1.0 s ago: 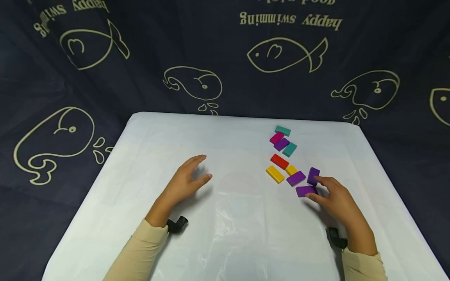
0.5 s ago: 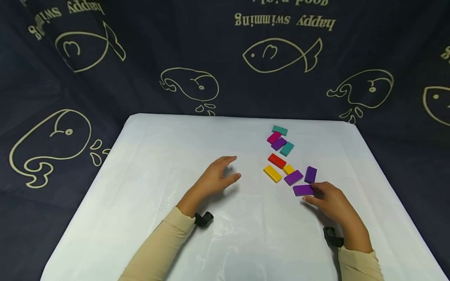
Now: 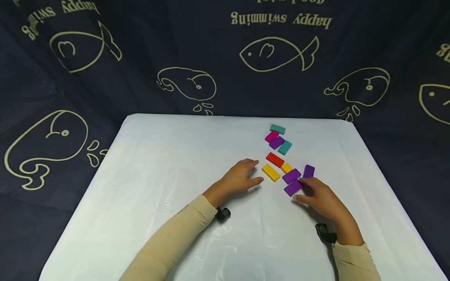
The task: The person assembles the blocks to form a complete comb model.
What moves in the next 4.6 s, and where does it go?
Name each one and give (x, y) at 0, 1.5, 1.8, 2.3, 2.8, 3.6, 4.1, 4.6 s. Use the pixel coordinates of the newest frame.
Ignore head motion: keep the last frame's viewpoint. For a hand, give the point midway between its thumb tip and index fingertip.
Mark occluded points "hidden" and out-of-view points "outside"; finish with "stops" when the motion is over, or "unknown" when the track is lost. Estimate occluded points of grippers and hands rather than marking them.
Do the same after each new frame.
long yellow block: (271, 173) (272, 172) (270, 174) (241, 155) (224, 139) stops
left hand: (261, 171) (272, 174) (272, 174) (242, 157) (223, 140) stops

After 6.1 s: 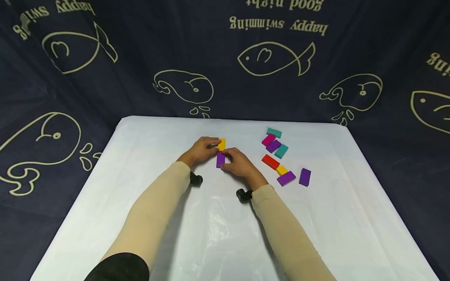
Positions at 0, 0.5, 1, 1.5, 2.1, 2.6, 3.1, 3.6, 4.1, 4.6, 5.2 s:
purple block: (286, 179) (286, 179) (286, 179) (286, 179) (286, 179) (286, 179) (287, 179) (286, 178) (285, 178) (285, 178) (277, 172)
left hand: (219, 146) (219, 145) (219, 147) (219, 157) stops
right hand: (222, 160) (222, 159) (223, 158) (224, 158) (236, 161) (276, 169) (293, 177) (291, 180) (288, 180) (290, 180) (281, 175)

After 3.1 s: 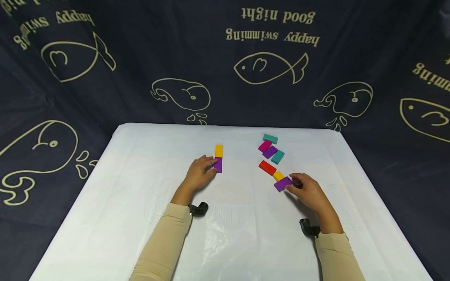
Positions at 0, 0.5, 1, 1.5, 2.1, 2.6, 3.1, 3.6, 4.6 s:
purple block: (283, 184) (283, 184) (282, 184) (282, 184) (274, 178) (242, 176) (221, 179) stops
right hand: (290, 183) (287, 186) (285, 186) (286, 186) (277, 181) (245, 178) (223, 180) (220, 183) (224, 179)

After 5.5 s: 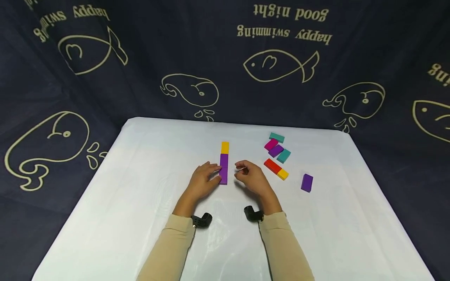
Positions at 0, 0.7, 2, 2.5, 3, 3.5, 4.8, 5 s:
small yellow block: (283, 174) (282, 173) (280, 179) (279, 181) (274, 180) (249, 178) (223, 189) (223, 188)
right hand: (236, 171) (283, 173) (282, 181) (282, 182) (277, 181) (253, 180) (225, 190) (225, 190)

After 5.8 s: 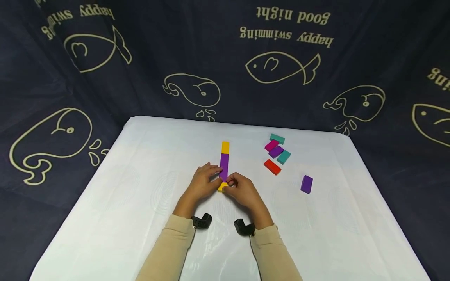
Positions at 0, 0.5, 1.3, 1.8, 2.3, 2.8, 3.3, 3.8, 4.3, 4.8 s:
red block: (273, 167) (273, 167) (271, 166) (269, 168) (267, 169) (266, 169) (257, 170) (231, 185) (224, 197) (221, 202)
left hand: (221, 175) (219, 185) stops
right hand: (226, 187) (230, 185) (273, 167) (272, 166) (271, 169) (269, 170) (261, 173) (235, 188) (227, 200) (223, 204)

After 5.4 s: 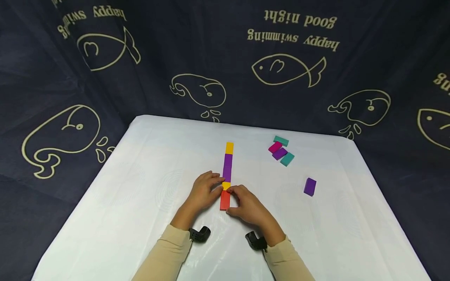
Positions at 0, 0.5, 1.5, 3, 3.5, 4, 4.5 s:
dark purple block: (310, 187) (310, 187) (310, 187) (310, 185) (308, 185) (288, 182) (258, 186)
right hand: (227, 202) (227, 203) (280, 183) (312, 187) (310, 186) (290, 183) (259, 189)

